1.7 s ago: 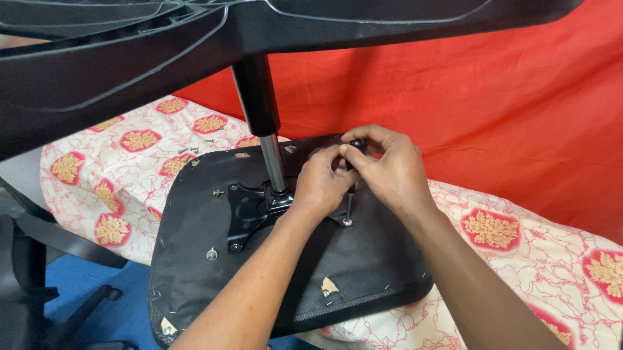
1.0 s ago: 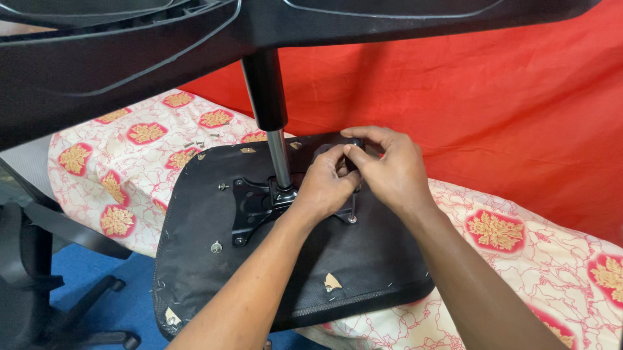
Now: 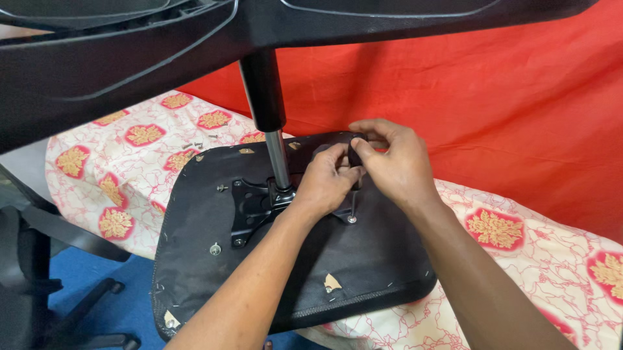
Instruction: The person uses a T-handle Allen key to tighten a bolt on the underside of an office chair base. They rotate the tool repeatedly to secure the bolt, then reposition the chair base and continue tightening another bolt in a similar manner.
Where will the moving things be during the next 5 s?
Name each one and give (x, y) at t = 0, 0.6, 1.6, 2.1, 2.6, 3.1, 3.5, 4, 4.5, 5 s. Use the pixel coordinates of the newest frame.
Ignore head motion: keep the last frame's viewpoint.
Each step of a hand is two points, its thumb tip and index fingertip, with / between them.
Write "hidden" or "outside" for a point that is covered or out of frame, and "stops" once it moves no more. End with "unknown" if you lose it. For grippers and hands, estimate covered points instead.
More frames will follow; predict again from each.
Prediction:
left hand: (367, 169)/(362, 162) (365, 169)/(356, 157) (366, 182)/(350, 171) (362, 181)/(348, 171) (358, 180)/(342, 169) (360, 180)/(346, 169) (359, 178)/(354, 165) (364, 179)/(347, 179) (361, 181)/(353, 176) (368, 181)/(366, 172)
right hand: (354, 139)/(352, 123) (352, 147)/(356, 134) (346, 153)/(345, 147) (345, 148)/(347, 137) (339, 153)/(340, 139) (343, 151)/(343, 142) (345, 168)/(343, 147) (355, 149)/(350, 139) (357, 148)/(357, 124) (360, 149)/(360, 125)

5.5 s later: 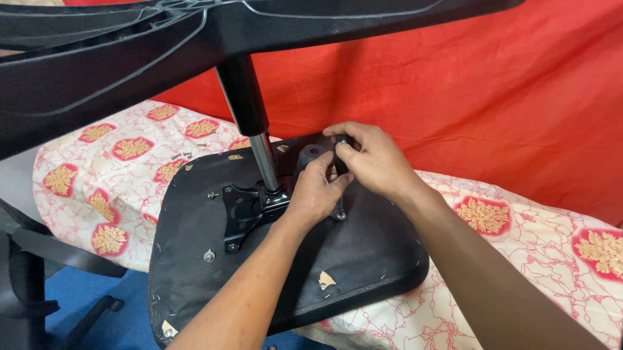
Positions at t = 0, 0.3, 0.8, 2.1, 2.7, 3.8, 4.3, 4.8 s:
left hand: (353, 176)/(341, 172) (351, 178)/(342, 171) (351, 169)/(343, 162) (349, 170)/(335, 161) (353, 169)/(338, 160) (355, 164)/(348, 155) (347, 170)/(337, 163) (349, 173)/(337, 166)
right hand: (338, 148)/(325, 132) (331, 151)/(334, 125) (331, 143)/(328, 127) (335, 141)/(337, 130) (334, 142)/(338, 127) (336, 142)/(329, 128) (338, 145)/(333, 133) (341, 147)/(335, 138)

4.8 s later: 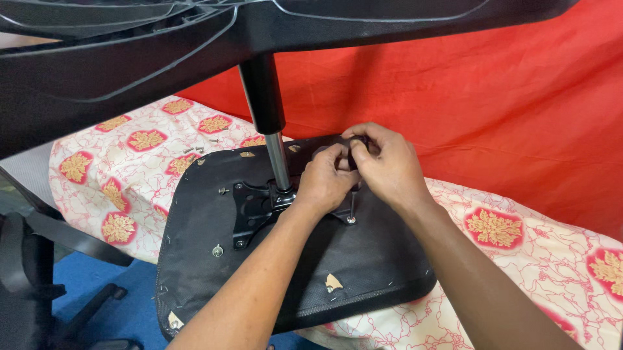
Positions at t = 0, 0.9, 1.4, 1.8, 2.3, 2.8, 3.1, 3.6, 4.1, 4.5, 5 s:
left hand: (363, 175)/(351, 166) (364, 169)/(356, 165) (366, 167)/(358, 160) (366, 171)/(359, 159) (366, 169)/(365, 156) (364, 175)/(353, 164) (358, 177)/(354, 160) (360, 173)/(348, 166) (364, 172)/(353, 169) (358, 174)/(350, 161) (362, 176)/(351, 162)
right hand: (356, 147)/(351, 138) (354, 142)/(352, 132) (354, 136)/(353, 126) (353, 143)/(351, 123) (359, 143)/(354, 130) (355, 144)/(353, 126) (345, 150)/(341, 133) (347, 149)/(343, 132) (349, 143)/(348, 125) (347, 144)/(345, 129) (346, 147)/(346, 134)

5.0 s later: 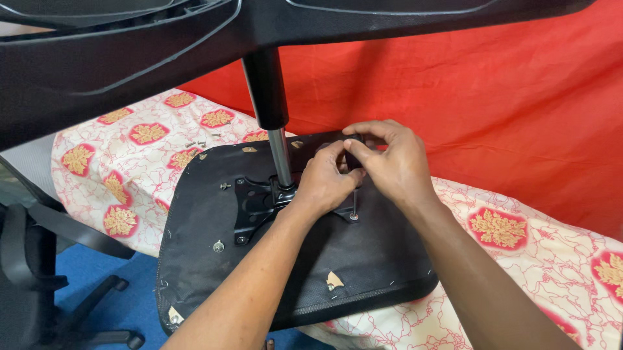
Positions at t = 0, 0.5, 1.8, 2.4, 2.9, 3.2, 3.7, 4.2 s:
left hand: (365, 174)/(354, 159) (364, 179)/(349, 169) (366, 185)/(353, 179) (368, 177)/(364, 168) (368, 183)/(361, 174) (368, 180)/(363, 172) (367, 183)/(357, 179) (360, 179)/(359, 166)
right hand: (350, 145)/(349, 131) (350, 147)/(350, 131) (363, 150)/(366, 133) (364, 146)/(365, 123) (359, 155)/(366, 134) (359, 148)/(369, 123) (359, 154)/(366, 136) (363, 146)/(366, 129)

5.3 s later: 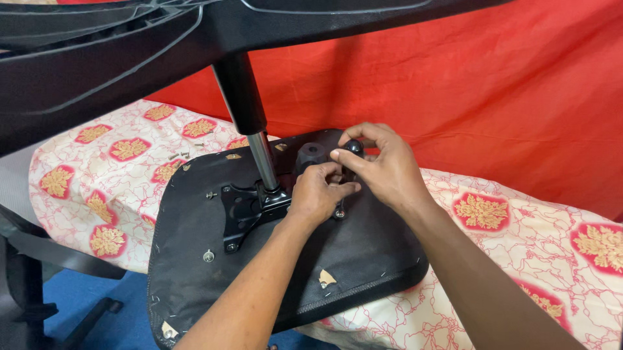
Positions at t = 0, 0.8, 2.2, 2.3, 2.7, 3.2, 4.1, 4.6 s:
left hand: (357, 189)/(345, 184) (353, 185)/(344, 180) (353, 185)/(337, 184) (352, 184)/(338, 180) (351, 185)/(336, 179) (349, 179)/(339, 172) (351, 185)/(335, 182) (352, 171)/(350, 165)
right hand: (338, 156)/(346, 143) (343, 153)/(340, 128) (338, 153)/(341, 133) (340, 150)/(339, 132) (341, 153)/(341, 131) (341, 149)/(343, 124) (346, 146)/(343, 131) (343, 148)/(334, 127)

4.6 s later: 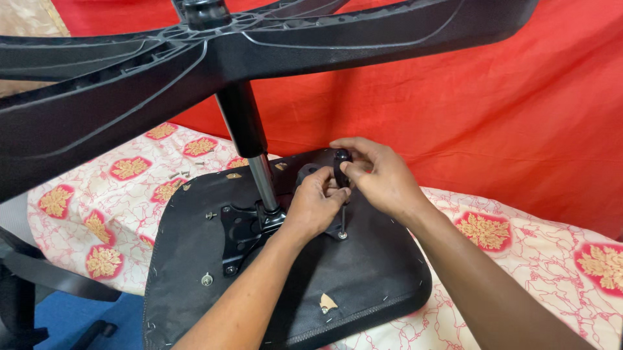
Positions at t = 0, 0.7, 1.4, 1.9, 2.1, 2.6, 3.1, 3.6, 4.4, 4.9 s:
left hand: (351, 189)/(349, 183) (357, 188)/(347, 174) (353, 187)/(348, 177) (357, 189)/(354, 179) (356, 195)/(346, 185) (358, 198)/(355, 180) (355, 203)/(349, 194) (351, 196)/(351, 188) (348, 196)/(348, 185) (348, 202)/(352, 188)
right hand: (342, 167)/(332, 146) (339, 169)/(341, 150) (333, 171)/(334, 153) (334, 170)/(341, 153) (341, 170)/(344, 156) (345, 176)/(343, 158) (352, 174)/(344, 161) (349, 165)/(338, 152) (325, 169)/(331, 154) (340, 165)/(338, 154)

